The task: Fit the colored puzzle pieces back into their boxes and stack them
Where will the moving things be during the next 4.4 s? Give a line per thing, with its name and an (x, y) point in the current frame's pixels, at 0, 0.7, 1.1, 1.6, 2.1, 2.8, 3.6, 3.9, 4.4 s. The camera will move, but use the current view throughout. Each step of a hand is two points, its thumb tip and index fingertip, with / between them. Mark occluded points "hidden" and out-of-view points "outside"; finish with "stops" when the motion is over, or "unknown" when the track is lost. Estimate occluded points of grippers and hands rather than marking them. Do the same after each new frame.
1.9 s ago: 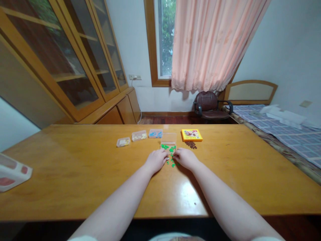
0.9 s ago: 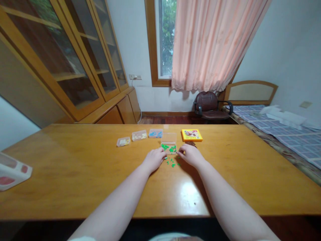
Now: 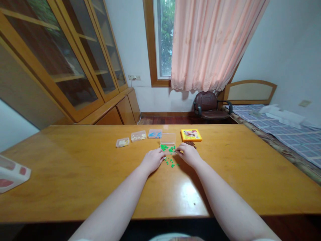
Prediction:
left hand: (164, 158)/(165, 157) (162, 154)/(163, 154) (164, 156)/(164, 156) (165, 159)/(164, 159) (162, 151)/(163, 149) (167, 163)/(169, 161) (166, 156)/(166, 156) (164, 153)/(166, 151) (163, 156)/(161, 157)
right hand: (176, 151)/(176, 152) (169, 157)/(170, 159) (170, 157)/(171, 158) (171, 155)/(172, 156) (170, 157)/(171, 159) (173, 155)/(173, 156) (172, 160)/(171, 161) (173, 153)/(172, 152) (173, 159)/(172, 160)

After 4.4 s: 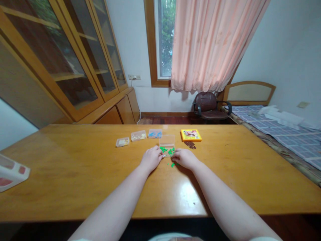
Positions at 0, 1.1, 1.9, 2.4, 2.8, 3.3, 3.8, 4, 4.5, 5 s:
left hand: (163, 156)/(161, 156) (167, 164)/(166, 163) (167, 159)/(167, 159) (165, 155)/(166, 154) (165, 155)/(166, 154) (165, 155)/(167, 154) (164, 154)/(166, 153) (164, 154)/(166, 153) (164, 155)/(166, 154) (172, 168)/(171, 164)
right hand: (173, 159)/(172, 160) (175, 151)/(174, 150) (176, 156)/(175, 157) (180, 151)/(181, 153) (186, 144)/(188, 145) (186, 144)/(185, 144) (187, 146)/(186, 146) (187, 146)/(186, 146) (186, 146)/(185, 147) (179, 165)/(179, 163)

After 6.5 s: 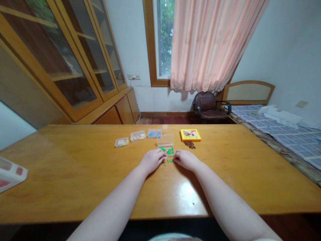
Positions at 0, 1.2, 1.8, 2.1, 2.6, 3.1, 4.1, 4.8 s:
left hand: (165, 157)/(166, 156) (162, 155)/(164, 154) (163, 155)/(163, 156) (162, 153)/(163, 152) (163, 154)/(165, 153) (170, 162)/(171, 161) (165, 157)/(156, 136) (169, 158)/(169, 146)
right hand: (175, 160)/(175, 162) (169, 161)/(170, 163) (172, 161)/(173, 161) (170, 162)/(171, 164) (171, 151)/(169, 150) (175, 154)/(175, 155) (170, 158)/(178, 135) (172, 153)/(171, 145)

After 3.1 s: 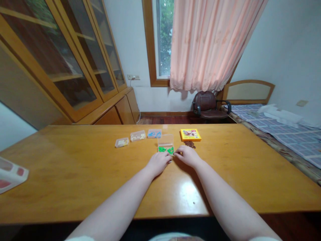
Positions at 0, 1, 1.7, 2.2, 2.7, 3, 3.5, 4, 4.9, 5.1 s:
clear plastic box of green pieces: (166, 149) (167, 150) (169, 146) (169, 133) (168, 133) (168, 133) (168, 133) (168, 133) (168, 133) hidden
yellow hinged puzzle box: (190, 135) (190, 135) (190, 135) (192, 134) (189, 140) (186, 145) (171, 157) (171, 155) (170, 153) (169, 149)
pile of brown puzzle pieces: (190, 144) (190, 144) (190, 144) (189, 147) (187, 151) (186, 157) (177, 171) stops
left hand: (171, 161)/(171, 161) (165, 157)/(156, 135) (169, 158)/(169, 146) (170, 141)/(168, 132) (186, 152)/(184, 138) (186, 158)/(180, 144) (168, 174)/(164, 156) (166, 167)/(167, 150) (163, 146)/(165, 142) (161, 132)/(162, 131)
right hand: (175, 154)/(175, 155) (170, 158)/(178, 135) (172, 153)/(171, 145) (180, 133)/(178, 128) (191, 142)/(188, 138) (190, 144)/(187, 142) (176, 156)/(174, 150) (174, 165)/(180, 145) unknown

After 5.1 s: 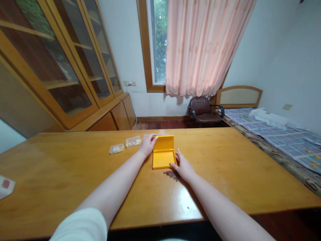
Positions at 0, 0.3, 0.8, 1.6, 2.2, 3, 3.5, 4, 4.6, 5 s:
left hand: (156, 138)/(157, 136) (157, 134)/(156, 135) (165, 150)/(166, 148) (164, 172)/(164, 173) (160, 161)/(162, 159) (163, 170)/(162, 170) (161, 166)/(162, 166) (162, 164)/(163, 163) (159, 162)/(160, 161) (164, 171)/(165, 170)
right hand: (171, 164)/(177, 149) (171, 164)/(176, 149) (174, 157)/(176, 150) (181, 170)/(178, 171) (175, 157)/(173, 156) (181, 172)/(180, 173) (174, 157)/(173, 155) (181, 174)/(178, 171) (178, 168)/(177, 168) (177, 163)/(175, 161)

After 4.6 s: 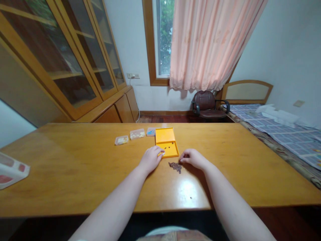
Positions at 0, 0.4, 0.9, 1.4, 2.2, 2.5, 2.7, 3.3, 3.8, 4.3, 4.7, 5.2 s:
left hand: (163, 154)/(164, 153) (168, 163)/(169, 162) (168, 164)/(168, 163) (166, 160)/(166, 159) (165, 155)/(166, 154) (169, 164)/(170, 162) (170, 165)/(171, 164) (169, 164)/(169, 164) (169, 165)/(170, 162) (170, 165)/(167, 165) (163, 153)/(164, 153) (171, 168)/(171, 165)
right hand: (181, 161)/(180, 161) (180, 155)/(179, 153) (183, 165)/(181, 165) (179, 155)/(178, 155) (174, 161)/(172, 161) (174, 162)/(172, 162) (175, 161)/(175, 162) (179, 158)/(178, 159) (180, 162)/(177, 164) (178, 152)/(177, 151) (181, 166)/(180, 163) (181, 164)/(180, 165)

